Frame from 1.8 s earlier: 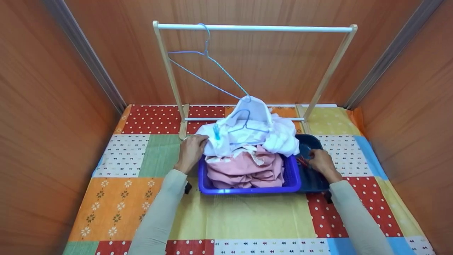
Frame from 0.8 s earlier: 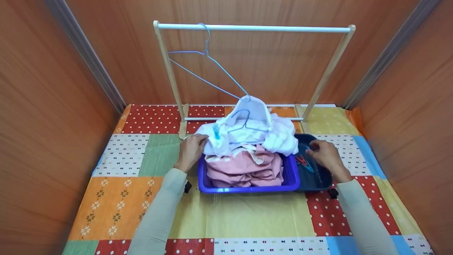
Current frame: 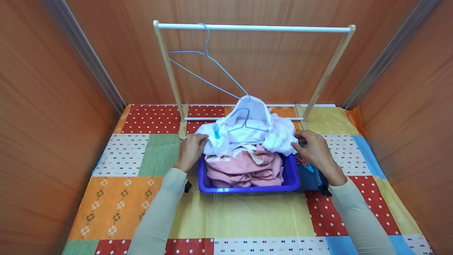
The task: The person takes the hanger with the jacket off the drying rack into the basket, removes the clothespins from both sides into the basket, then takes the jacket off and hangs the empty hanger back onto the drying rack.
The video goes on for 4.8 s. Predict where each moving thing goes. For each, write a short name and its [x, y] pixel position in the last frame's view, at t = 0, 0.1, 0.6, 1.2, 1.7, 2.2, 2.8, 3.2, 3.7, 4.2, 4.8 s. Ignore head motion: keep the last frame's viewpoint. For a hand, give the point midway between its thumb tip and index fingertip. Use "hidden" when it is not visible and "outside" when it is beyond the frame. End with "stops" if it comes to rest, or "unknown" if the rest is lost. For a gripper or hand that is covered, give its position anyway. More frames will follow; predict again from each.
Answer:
right hand: [290, 139] [287, 139] [265, 142] [237, 143] [221, 137] [211, 127] [207, 125] stops

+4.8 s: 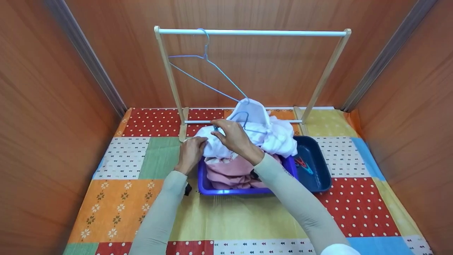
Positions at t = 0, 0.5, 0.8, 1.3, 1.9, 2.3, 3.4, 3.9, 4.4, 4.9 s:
teal clothespin: [216, 130] [228, 132] [241, 132] [265, 128] [289, 130] [302, 136] [306, 150] [300, 155] stops
right hand: [207, 128] [220, 133] [233, 131] [257, 129] [282, 130] [295, 135] [302, 150] [303, 151] [302, 141] [296, 134]

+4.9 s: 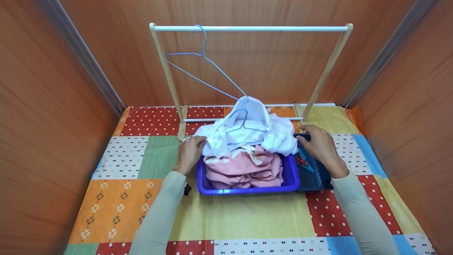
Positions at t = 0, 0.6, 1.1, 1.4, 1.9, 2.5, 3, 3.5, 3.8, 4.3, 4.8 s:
right hand: [296, 132] [276, 130] [266, 130] [263, 131] [265, 135] [273, 135] [280, 136] [287, 136] [290, 137] stops

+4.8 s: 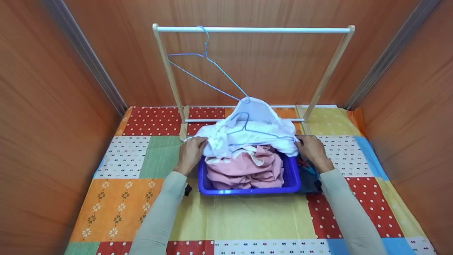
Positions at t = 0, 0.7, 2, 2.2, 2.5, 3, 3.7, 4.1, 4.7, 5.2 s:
blue wire hanger: [245, 135] [245, 136] [243, 135] [242, 134] [243, 134] [248, 132] [258, 131] [267, 129] [279, 124] [288, 116]
left hand: [204, 141] [204, 141] [203, 141] [203, 142] [202, 142] [203, 143] [202, 149] stops
right hand: [293, 141] [279, 133] [284, 135] [285, 133] [287, 131] [295, 126] [308, 123] [318, 122] [332, 118] [342, 117]

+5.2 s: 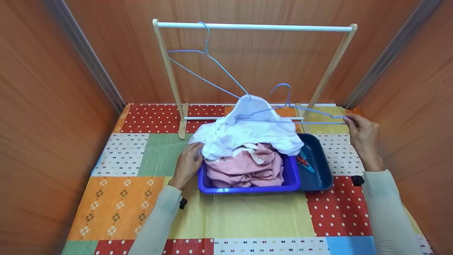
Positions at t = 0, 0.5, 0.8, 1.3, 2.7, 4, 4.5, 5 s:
blue wire hanger: [289, 115] [294, 112] [296, 111] [299, 104] [299, 68] [288, 66] [285, 69] [274, 69]
left hand: [200, 149] [197, 157] [196, 162] [199, 166] stops
right hand: [343, 116] [347, 116] [349, 115] [354, 111] [352, 80] [336, 77] [331, 82] [335, 86]

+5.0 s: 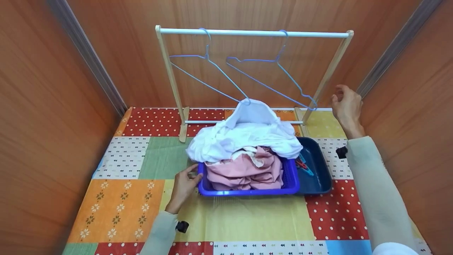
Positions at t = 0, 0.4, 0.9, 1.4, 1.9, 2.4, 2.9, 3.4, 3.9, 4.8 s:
left hand: [197, 170] [197, 170] [190, 159] [191, 149] [195, 149] [199, 144] [213, 143] [233, 149] [241, 172] [198, 139]
right hand: [333, 91] [331, 96] [316, 113] [290, 136] [288, 140] [284, 137] [270, 139] [259, 144] [246, 166] [280, 129]

